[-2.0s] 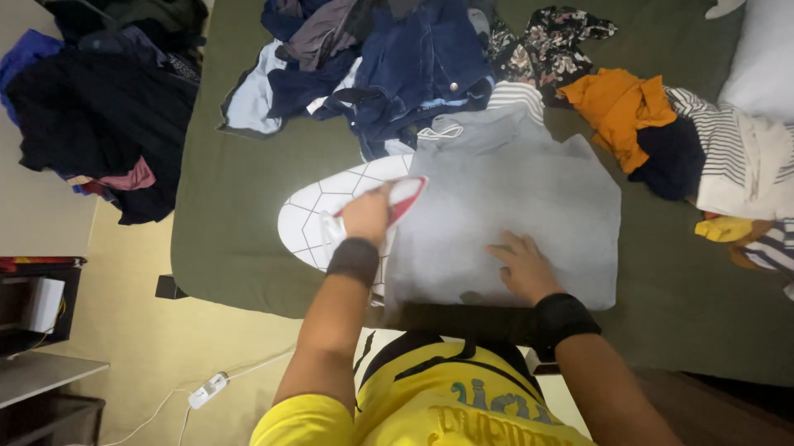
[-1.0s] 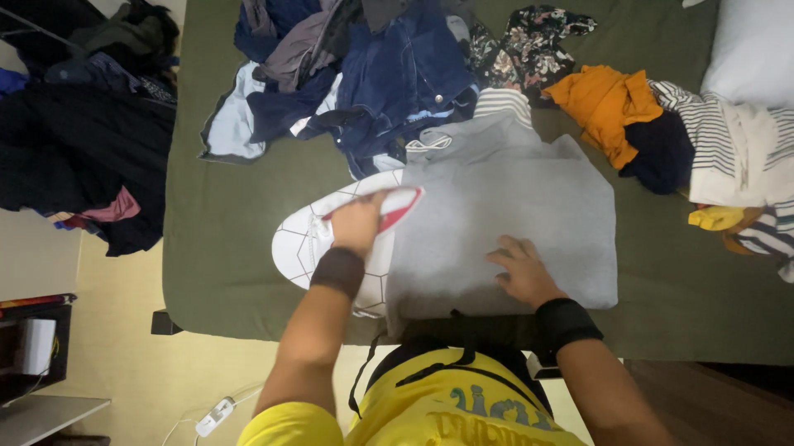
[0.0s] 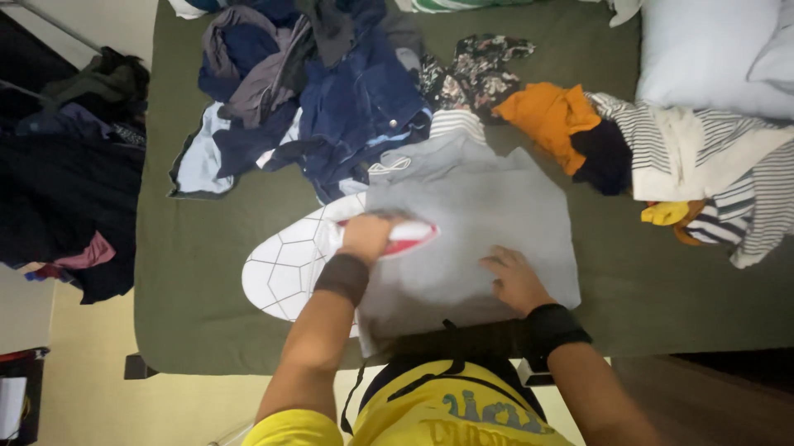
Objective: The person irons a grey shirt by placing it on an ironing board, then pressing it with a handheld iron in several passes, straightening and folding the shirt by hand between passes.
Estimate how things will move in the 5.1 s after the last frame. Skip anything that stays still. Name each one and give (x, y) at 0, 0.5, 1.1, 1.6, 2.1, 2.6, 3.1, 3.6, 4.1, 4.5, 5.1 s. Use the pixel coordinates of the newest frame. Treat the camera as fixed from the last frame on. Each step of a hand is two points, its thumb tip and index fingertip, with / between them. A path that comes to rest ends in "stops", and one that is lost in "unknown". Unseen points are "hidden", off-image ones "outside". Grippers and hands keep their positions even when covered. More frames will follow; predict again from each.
red and white iron: (385, 235) (412, 223) (443, 220) (413, 222) (319, 239) (324, 251) stops
grey shirt with striped cuff: (469, 239) (469, 239) (469, 239) (469, 239) (464, 228) (464, 227) (474, 236) (486, 275) (481, 288) (480, 284) (478, 282)
left hand: (391, 230)/(404, 216) (419, 222)/(429, 202) (450, 218)/(468, 197) (421, 221)/(424, 199) (329, 235)/(314, 214) (360, 281)/(364, 265) (371, 301)/(371, 288) (369, 350)/(375, 342) (368, 380)/(374, 372) (369, 387)/(374, 381) (375, 388)/(377, 384)
right hand: (499, 285)/(480, 263) (532, 276)/(519, 254) (547, 273)/(533, 248) (548, 268)/(531, 249) (540, 269)/(539, 247) (564, 279)/(577, 270) (592, 272)/(601, 268) (618, 301)/(626, 306) (605, 332)/(619, 339) (600, 348)/(621, 362) (590, 365)/(606, 374)

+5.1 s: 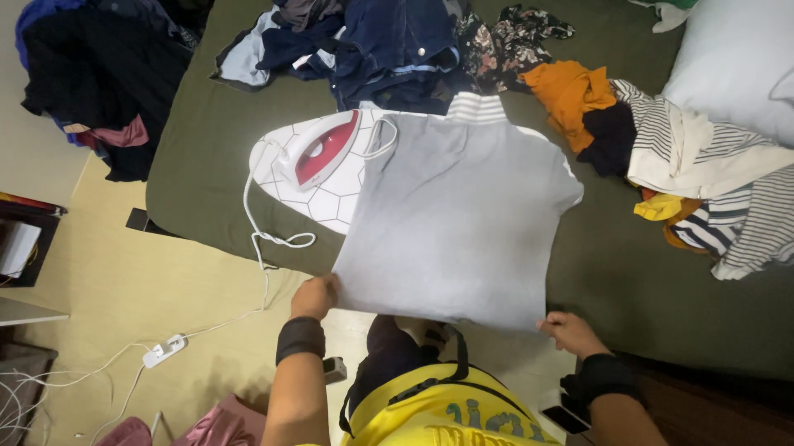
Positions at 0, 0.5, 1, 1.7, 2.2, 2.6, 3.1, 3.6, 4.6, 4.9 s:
red and white iron: (320, 150) (320, 150) (320, 150) (320, 150) (320, 150) (320, 150) (320, 150) (312, 133) (339, 166) (333, 177)
grey shirt with striped cuff: (453, 219) (457, 197) (466, 177) (466, 170) (456, 160) (460, 168) (457, 169) (450, 164) (454, 177) (457, 186)
left hand: (332, 289)/(335, 287) (349, 218)/(346, 218) (375, 167)/(376, 152) (373, 164)/(372, 163) (360, 141)/(360, 137) (367, 175)/(370, 164) (355, 179)/(351, 174) (318, 131)/(313, 104) (349, 162)/(335, 151) (347, 168)/(332, 157)
right hand: (538, 323)/(551, 335) (520, 231)/(525, 230) (393, 126)/(407, 122) (374, 122)/(379, 127) (407, 130)/(400, 126) (414, 128)/(392, 127) (409, 128)/(384, 125) (364, 129)/(361, 118) (404, 130)/(402, 133) (411, 130)/(411, 131)

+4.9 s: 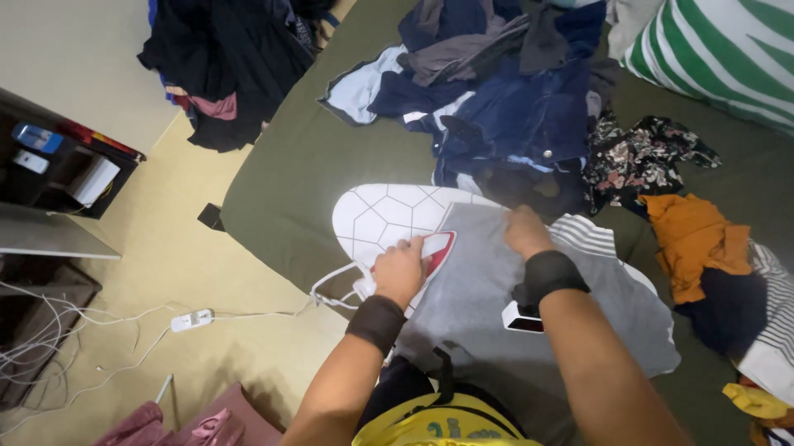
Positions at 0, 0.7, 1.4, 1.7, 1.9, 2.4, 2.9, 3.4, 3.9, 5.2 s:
red and white iron: (412, 261) (422, 252) (426, 254) (418, 244) (419, 239) (434, 238) (450, 228) (434, 246) (456, 240) (467, 228)
grey shirt with striped cuff: (540, 307) (537, 332) (537, 332) (551, 327) (548, 325) (548, 327) (549, 329) (542, 323) stops
left hand: (431, 261)/(419, 242) (438, 258)/(442, 232) (443, 266)/(448, 241) (439, 249)/(435, 225) (440, 246)/(442, 221) (448, 248)/(465, 229) (470, 237)/(478, 215) (444, 251)/(454, 228) (468, 242)/(482, 223) (482, 232)/(488, 207)
right hand: (510, 222)/(508, 220) (543, 327)/(535, 305) (542, 277)/(542, 268) (514, 238)/(514, 231) (509, 228)/(509, 228) (523, 240)/(519, 234) (532, 251)/(519, 239) (529, 289)/(520, 270) (527, 335)/(520, 301) (524, 343)/(516, 305)

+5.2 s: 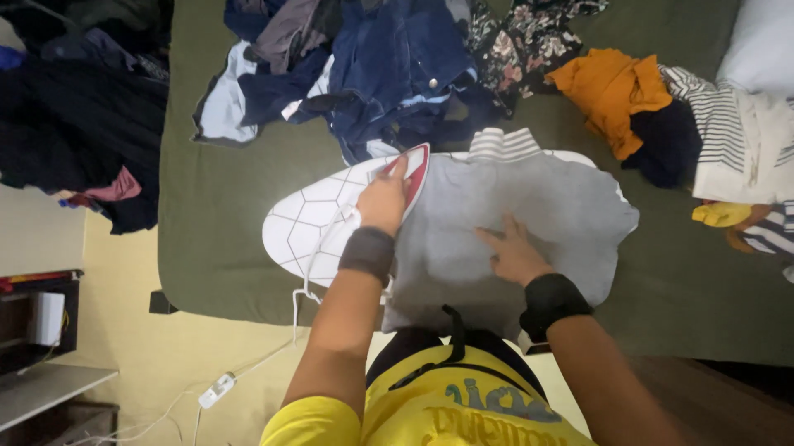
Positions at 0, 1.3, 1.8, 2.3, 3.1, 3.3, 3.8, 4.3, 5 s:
red and white iron: (396, 186) (385, 199) (351, 197) (373, 257) (409, 272) (410, 269) (415, 250) (415, 233) (401, 256)
left hand: (410, 183)/(404, 158) (398, 197)/(396, 174) (362, 190)/(351, 166) (380, 257)/(369, 229) (423, 275)/(422, 246) (421, 276)/(422, 247) (426, 255)/(423, 228) (423, 241)/(428, 205) (419, 259)/(402, 231)
right hand: (497, 262)/(475, 232) (494, 266)/(476, 236) (499, 263)/(479, 234) (497, 184)/(490, 169) (462, 156)/(436, 159) (466, 155)/(432, 153) (475, 158)/(437, 147) (476, 156)/(440, 147) (527, 144)/(525, 116)

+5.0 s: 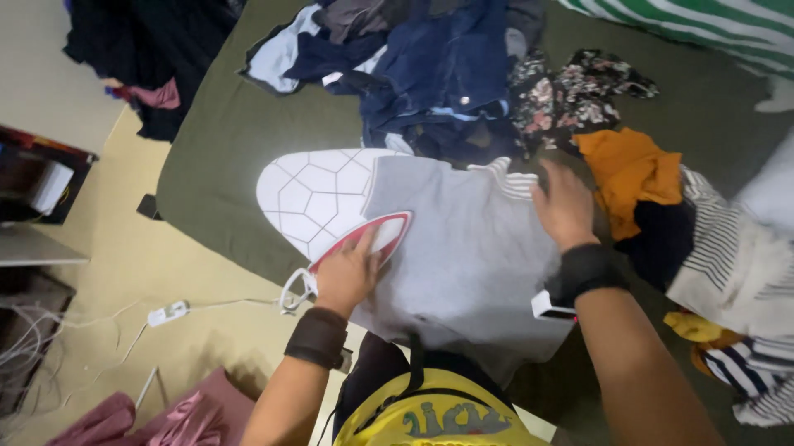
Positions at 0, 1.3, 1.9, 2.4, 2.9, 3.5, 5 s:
red and white iron: (362, 247) (424, 229) (424, 254) (439, 235) (438, 235) (426, 246) (432, 249)
grey shirt with striped cuff: (462, 254) (465, 271) (465, 271) (465, 271) (465, 271) (465, 271) (459, 274)
left hand: (378, 256)/(374, 224) (426, 224)/(436, 203) (425, 258)/(445, 230) (440, 238)/(462, 212) (439, 239)/(460, 212) (429, 251)/(451, 226) (438, 253)/(459, 224)
right hand: (530, 190)/(539, 162) (516, 318)/(518, 274) (516, 323)/(510, 273) (519, 323)/(511, 274) (519, 324)/(510, 275) (517, 323)/(510, 273) (551, 281)/(548, 264)

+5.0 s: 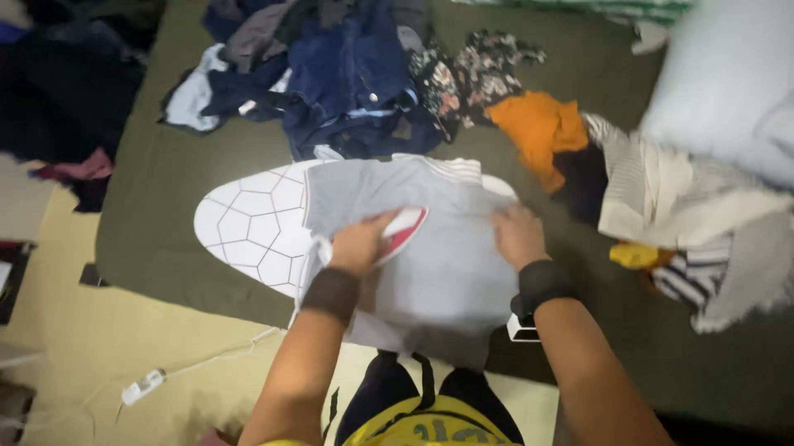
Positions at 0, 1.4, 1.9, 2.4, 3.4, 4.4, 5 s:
red and white iron: (381, 239) (459, 253) (458, 245) (449, 236) (433, 247) (453, 244) (457, 254)
left hand: (388, 241)/(398, 209) (475, 261)/(477, 232) (473, 245)/(468, 217) (457, 235)/(450, 211) (442, 244)/(425, 225) (469, 240)/(460, 215) (472, 255)/(468, 230)
right hand: (498, 238)/(491, 223) (526, 230)/(526, 219) (518, 224)/(523, 221) (519, 227)/(521, 213) (498, 255)/(478, 233) (494, 258)/(507, 211) (492, 259)/(506, 216)

